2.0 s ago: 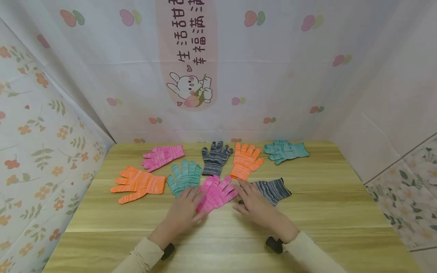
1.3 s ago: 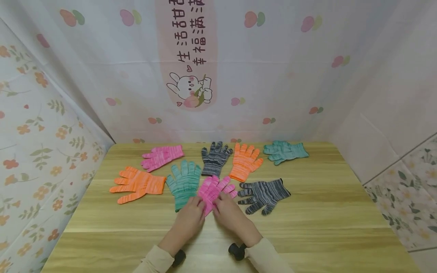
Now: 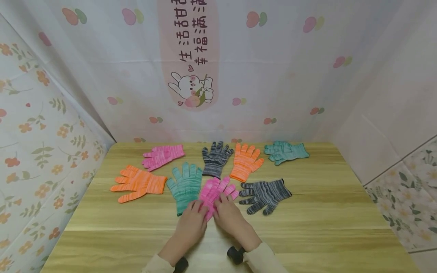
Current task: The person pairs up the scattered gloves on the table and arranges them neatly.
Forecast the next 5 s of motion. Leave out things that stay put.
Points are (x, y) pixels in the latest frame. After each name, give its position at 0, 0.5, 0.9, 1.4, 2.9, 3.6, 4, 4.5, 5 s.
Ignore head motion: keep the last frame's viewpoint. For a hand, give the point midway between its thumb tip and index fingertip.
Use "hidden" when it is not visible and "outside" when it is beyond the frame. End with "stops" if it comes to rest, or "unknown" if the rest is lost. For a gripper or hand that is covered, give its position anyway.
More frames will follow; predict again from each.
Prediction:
pink knit glove: (213, 196) (211, 202) (209, 209) (206, 215) (207, 223) stops
left hand: (210, 214) (204, 210) (204, 216) (204, 227) (208, 235) (208, 233) (203, 220) (178, 182) (167, 170)
right hand: (216, 209) (217, 213) (216, 220) (213, 229) (206, 219) (220, 238) stops

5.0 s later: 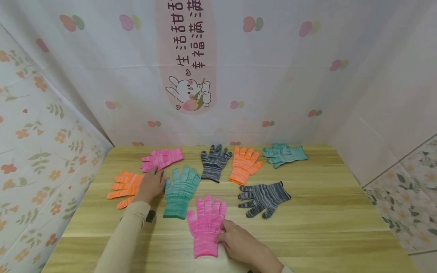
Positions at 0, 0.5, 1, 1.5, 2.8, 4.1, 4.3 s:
pink knit glove: (162, 159) (162, 158) (170, 161) (197, 193) (200, 199) (211, 207) (211, 210)
left hand: (165, 174) (168, 169) (168, 158) (190, 184) (196, 187) (204, 220) (206, 228)

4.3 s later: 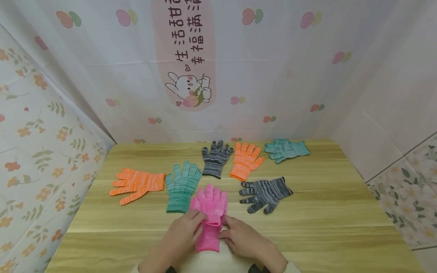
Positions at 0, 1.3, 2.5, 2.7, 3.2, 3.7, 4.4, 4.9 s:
pink knit glove: (208, 237) hidden hidden hidden hidden hidden (198, 224) (175, 224)
pink knit glove: (211, 206) (209, 218) (212, 217) (212, 217) (212, 216) (210, 217) (201, 221) (177, 222)
left hand: (207, 224) (209, 244) (214, 230) (217, 232) (218, 234) (215, 240) (205, 257) (182, 256)
right hand: (221, 240) (224, 238) (227, 199) (227, 197) (225, 202) (218, 220) (209, 227) (186, 226)

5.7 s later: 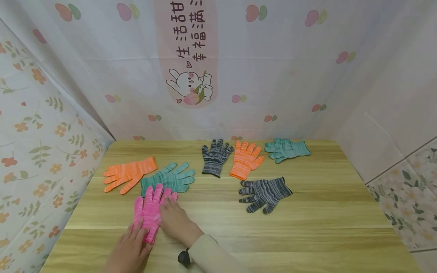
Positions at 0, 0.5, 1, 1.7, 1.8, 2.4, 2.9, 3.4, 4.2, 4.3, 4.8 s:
pink knit glove: (152, 211) (147, 210) (147, 208) (148, 208) (147, 207) (145, 208) (144, 209) stops
teal knit glove: (168, 179) (168, 179) (168, 179) (168, 179) (167, 179) (175, 180) (176, 182) (190, 215) (185, 217) stops
left hand: (152, 241) (148, 234) (148, 223) (148, 220) (148, 220) (145, 220) (146, 220) (147, 220) (178, 236) (184, 241) (188, 243)
right hand: (161, 214) (159, 212) (159, 212) (181, 195) (185, 193) (189, 187) (193, 174) (208, 207) (195, 237) (195, 229) (199, 203)

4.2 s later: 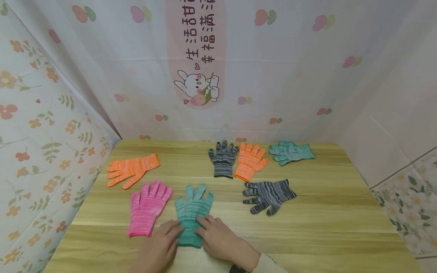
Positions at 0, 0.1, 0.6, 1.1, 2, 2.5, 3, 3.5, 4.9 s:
teal knit glove: (193, 215) (192, 215) (192, 216) (192, 209) stops
left hand: (182, 235) (189, 240) (192, 242) (189, 233) (191, 231) stops
right hand: (199, 236) (200, 228) (204, 203) (200, 213) (197, 223) (248, 179) (296, 169) (297, 168) (302, 169)

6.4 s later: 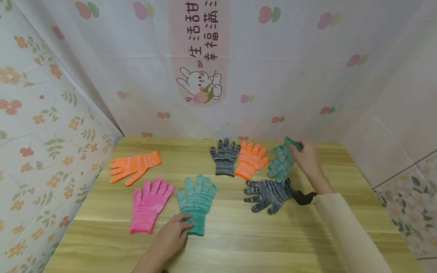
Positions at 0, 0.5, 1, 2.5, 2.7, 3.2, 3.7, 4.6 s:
teal knit glove: (283, 159) (238, 169) (207, 166) (197, 200) (195, 202) stops
left hand: (193, 228) (193, 228) (193, 228) (191, 233) (186, 235) (180, 238) (180, 238) (190, 227)
right hand: (295, 144) (245, 155) (209, 156) (195, 222) (197, 225) (197, 229) (196, 233) (200, 234)

